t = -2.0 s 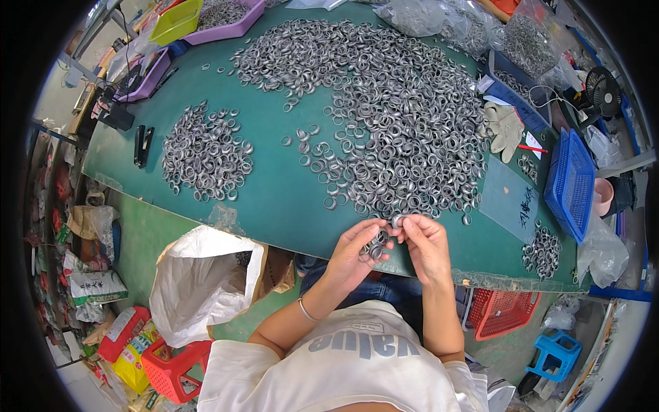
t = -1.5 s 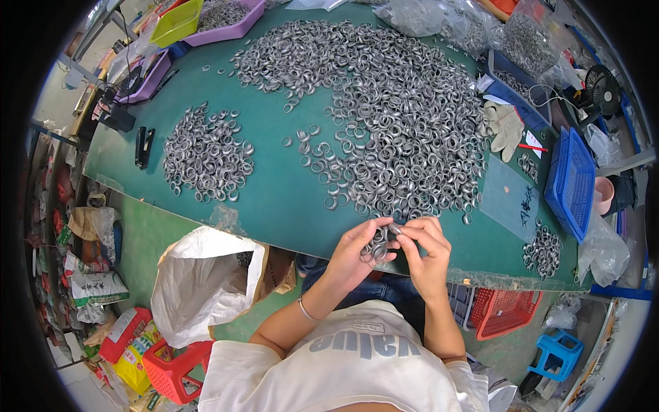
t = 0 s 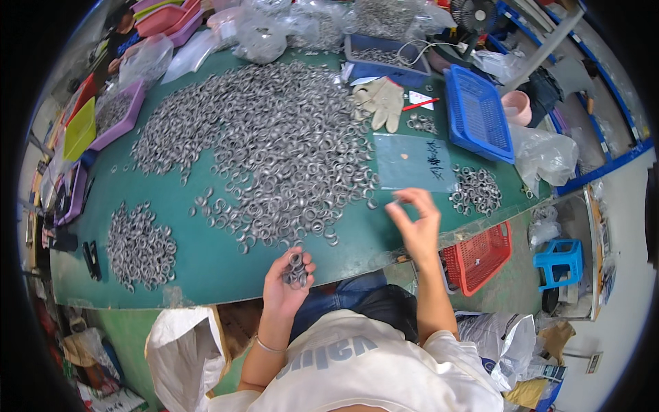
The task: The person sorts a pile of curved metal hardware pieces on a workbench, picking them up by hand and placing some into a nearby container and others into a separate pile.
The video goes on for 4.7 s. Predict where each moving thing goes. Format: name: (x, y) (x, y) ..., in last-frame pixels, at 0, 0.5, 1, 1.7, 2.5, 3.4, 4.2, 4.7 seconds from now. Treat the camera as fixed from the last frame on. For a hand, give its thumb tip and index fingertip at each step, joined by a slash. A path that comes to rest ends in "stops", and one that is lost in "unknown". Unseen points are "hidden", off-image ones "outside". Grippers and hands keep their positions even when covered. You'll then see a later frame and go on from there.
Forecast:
metal ring: hidden hidden hidden (338, 222) (321, 258) hidden hidden hidden
metal ring: hidden hidden hidden hidden hidden (321, 209) (313, 255) (317, 260)
left hand: (284, 254)/(297, 247) (273, 248)/(294, 246) (273, 258)/(283, 251) (299, 258)/(307, 251) (313, 265)/(316, 247) (293, 262)/(299, 257) (307, 261)/(309, 245) (304, 260)/(307, 250)
right hand: (391, 210)/(398, 199) (422, 194)/(430, 185) (294, 226)/(290, 213) (333, 221)/(327, 214) (322, 259)/(318, 251) (326, 212)/(325, 206) (320, 262)/(320, 256) (326, 265)/(326, 261)

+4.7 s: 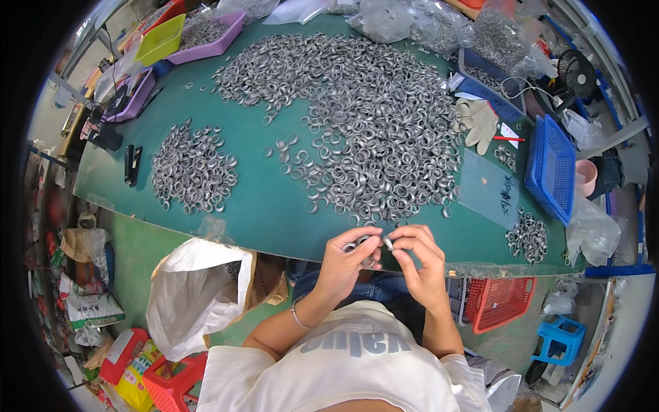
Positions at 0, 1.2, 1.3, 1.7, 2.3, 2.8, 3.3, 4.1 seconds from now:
handful of metal rings: (359, 248) (265, 211) (241, 197) (172, 157) hidden hidden hidden hidden
handful of metal rings: hidden hidden hidden hidden hidden (394, 204) (375, 247) (362, 252)
left hand: (373, 240)/(378, 232) (260, 192)/(263, 186) (233, 180)/(235, 172) (177, 147)/(175, 142) (195, 148)/(191, 144) (291, 225)/(287, 189) (369, 255)/(376, 238) (373, 256)/(381, 240)
right hand: (394, 252)/(396, 248) (372, 225)/(375, 195) (372, 224)/(374, 195) (372, 222)/(375, 194) (386, 215)/(388, 205) (396, 214)/(400, 209) (383, 252)/(382, 247) (410, 229)/(407, 225)

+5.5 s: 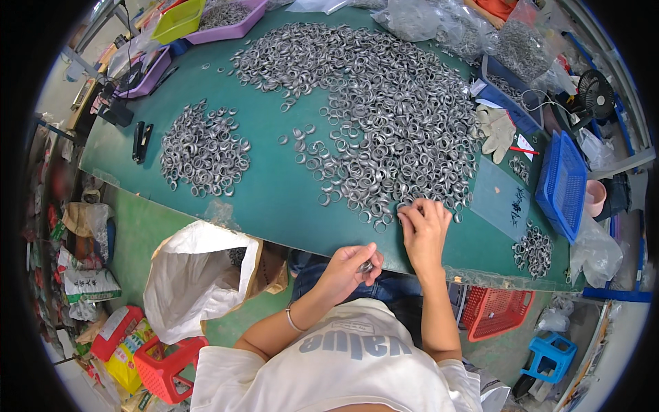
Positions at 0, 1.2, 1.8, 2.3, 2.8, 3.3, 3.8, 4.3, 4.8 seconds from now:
handful of metal rings: (366, 266) (365, 249) (375, 248) (374, 256) (372, 264) (372, 267) (383, 255) (375, 256) (372, 262)
metal ring: (402, 208) (384, 240) hidden hidden hidden hidden hidden hidden hidden
metal ring: hidden hidden (415, 205) (382, 251) (538, 245) hidden hidden hidden hidden
metal ring: hidden hidden hidden hidden hidden (450, 208) (409, 238) (385, 247) hidden
left hand: (372, 247)/(385, 252) (380, 241)/(387, 234) (369, 224)/(391, 226) (381, 239)/(391, 229) (383, 247)/(394, 240) (384, 252)/(395, 246) (402, 252)/(405, 230) (378, 231)/(394, 236) (383, 238)/(394, 231)
right hand: (404, 217)/(406, 210) (388, 249)/(389, 242) (413, 210)/(417, 208) (384, 263)/(387, 250) (537, 247)/(539, 247) (450, 213)/(454, 206) (419, 243)/(412, 244) (396, 252)/(394, 243) (425, 216)/(420, 211)

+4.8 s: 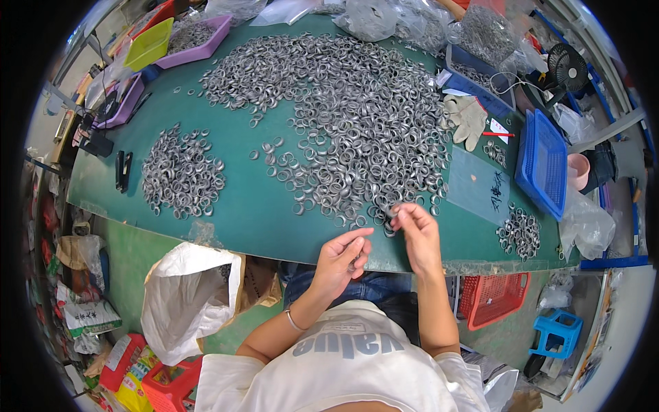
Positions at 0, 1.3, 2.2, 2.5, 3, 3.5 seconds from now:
handful of metal rings: (352, 265) (361, 257) (358, 262) (355, 263) (321, 244) (308, 250)
metal ring: (394, 210) (368, 243) hidden hidden hidden hidden
metal ring: hidden hidden (402, 192) (405, 195) (429, 125) hidden
left hand: (360, 240)/(370, 231) (359, 232)/(374, 236) (362, 242)/(375, 237) (360, 241)/(369, 232) (333, 229)/(340, 221) (314, 234)/(320, 226)
right hand: (399, 213)/(394, 209) (371, 251)/(372, 244) (401, 197)/(405, 189) (409, 199)/(411, 195) (429, 129)/(429, 119) (391, 90)/(407, 78)

